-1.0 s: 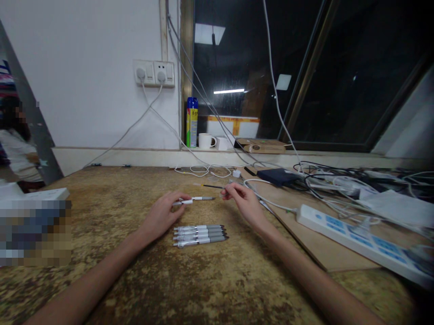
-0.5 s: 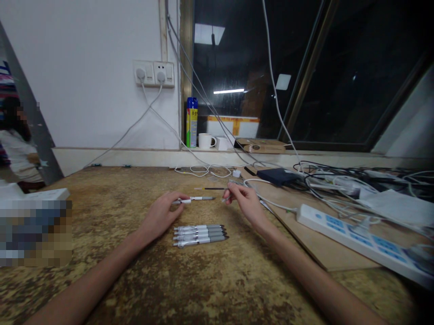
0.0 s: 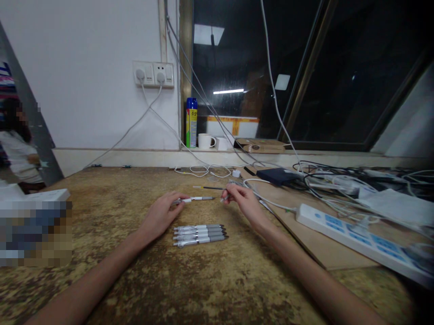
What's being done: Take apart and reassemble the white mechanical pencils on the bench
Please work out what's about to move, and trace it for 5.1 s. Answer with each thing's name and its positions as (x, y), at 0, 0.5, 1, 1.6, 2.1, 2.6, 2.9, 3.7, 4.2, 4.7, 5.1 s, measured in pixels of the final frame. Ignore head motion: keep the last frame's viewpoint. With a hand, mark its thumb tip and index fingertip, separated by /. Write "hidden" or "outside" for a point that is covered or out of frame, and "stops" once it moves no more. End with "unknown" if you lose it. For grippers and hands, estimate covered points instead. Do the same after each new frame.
white mechanical pencil (barrel): (179, 201) (178, 202) (179, 202) (182, 197) (183, 198) (184, 199) (187, 201) (190, 202) (184, 200) (186, 201) (187, 201)
thin black refill tube: (210, 188) (206, 188) (206, 191) (212, 192) (213, 192) (208, 195) (207, 197) (207, 199) (202, 195) (203, 196) (205, 198)
gray pencil grip tip: hidden (225, 192) (226, 192) (228, 201) (230, 201) (225, 197) (221, 195) (219, 197) (224, 191) (221, 193) (220, 194)
left hand: (185, 203)/(191, 201) (186, 201)/(191, 200) (186, 203)/(192, 198) (186, 198)/(191, 195) (188, 199)/(193, 196) (189, 200)/(194, 196) (192, 203)/(196, 198) (194, 204)/(198, 201) (190, 200)/(193, 198) (191, 201)/(195, 199) (193, 203)/(197, 201)
right hand: (226, 185)/(223, 197) (221, 191)/(220, 194) (220, 193)/(219, 192) (228, 183)/(225, 200) (228, 182)/(226, 201) (221, 191)/(219, 200) (216, 198)/(212, 197) (213, 199)/(210, 199) (222, 189)/(219, 188) (219, 192)/(217, 191) (215, 196)/(214, 194)

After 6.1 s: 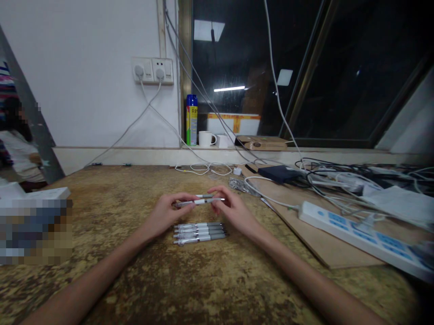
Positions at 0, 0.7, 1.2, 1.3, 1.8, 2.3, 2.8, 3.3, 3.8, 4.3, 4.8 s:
white mechanical pencil (barrel): (197, 202) (199, 203) (199, 203) (199, 203) (200, 204) (200, 205) (199, 206) (194, 208) (225, 200) (230, 200) (233, 195)
left hand: (196, 206)/(201, 201) (197, 206)/(202, 202) (196, 206)/(201, 202) (196, 206)/(202, 202) (197, 207)/(203, 203) (198, 208)/(204, 204) (197, 208)/(201, 206) (199, 203)/(204, 202) (192, 195)/(197, 199) (190, 197)/(195, 202) (190, 199)/(194, 205)
right hand: (212, 200)/(209, 195) (214, 197)/(209, 198) (212, 201)/(209, 196) (212, 199)/(209, 196) (214, 199)/(209, 197) (213, 199)/(207, 197) (210, 199)/(204, 202) (203, 204)/(200, 200) (231, 181)/(228, 182) (240, 175)/(242, 186) (246, 172)/(243, 181)

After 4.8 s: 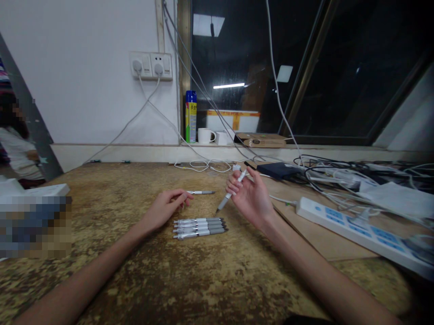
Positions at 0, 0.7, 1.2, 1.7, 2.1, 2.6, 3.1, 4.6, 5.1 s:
white mechanical pencil (barrel): (232, 190) (234, 188) (234, 189) (236, 187) (235, 189) (232, 188) (203, 199) (198, 216) (198, 217)
left hand: (189, 195)/(194, 200) (190, 195)/(194, 202) (191, 197)/(195, 203) (190, 198)/(195, 204) (191, 199)/(196, 204) (193, 196)/(198, 198) (197, 198)/(199, 196) (185, 215)/(184, 219) (187, 216)/(187, 219)
right hand: (245, 168)/(242, 177) (248, 167)/(244, 173) (248, 168)/(243, 171) (253, 164)/(247, 171) (249, 167)/(245, 172) (231, 176)/(231, 177) (212, 193)/(208, 197) (214, 215)/(213, 216) (216, 213)/(215, 215)

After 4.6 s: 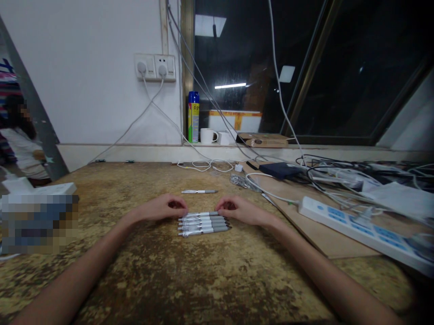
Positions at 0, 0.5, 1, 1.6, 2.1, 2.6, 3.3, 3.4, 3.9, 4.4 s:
left hand: (189, 213)/(188, 217) (191, 214)/(191, 217) (192, 211)/(191, 215) (187, 199)/(185, 207) (190, 204)/(185, 208) (187, 199)/(183, 208) (186, 202)/(192, 196) (188, 201)/(194, 193) (195, 200)/(193, 199) (192, 198)/(191, 203)
right hand: (217, 213)/(216, 214) (219, 211)/(218, 213) (218, 208)/(219, 212) (224, 198)/(225, 203) (224, 198)/(224, 203) (225, 196)/(223, 200) (208, 192)/(210, 192) (208, 196)/(210, 196) (205, 202)/(203, 202) (213, 197)/(208, 202)

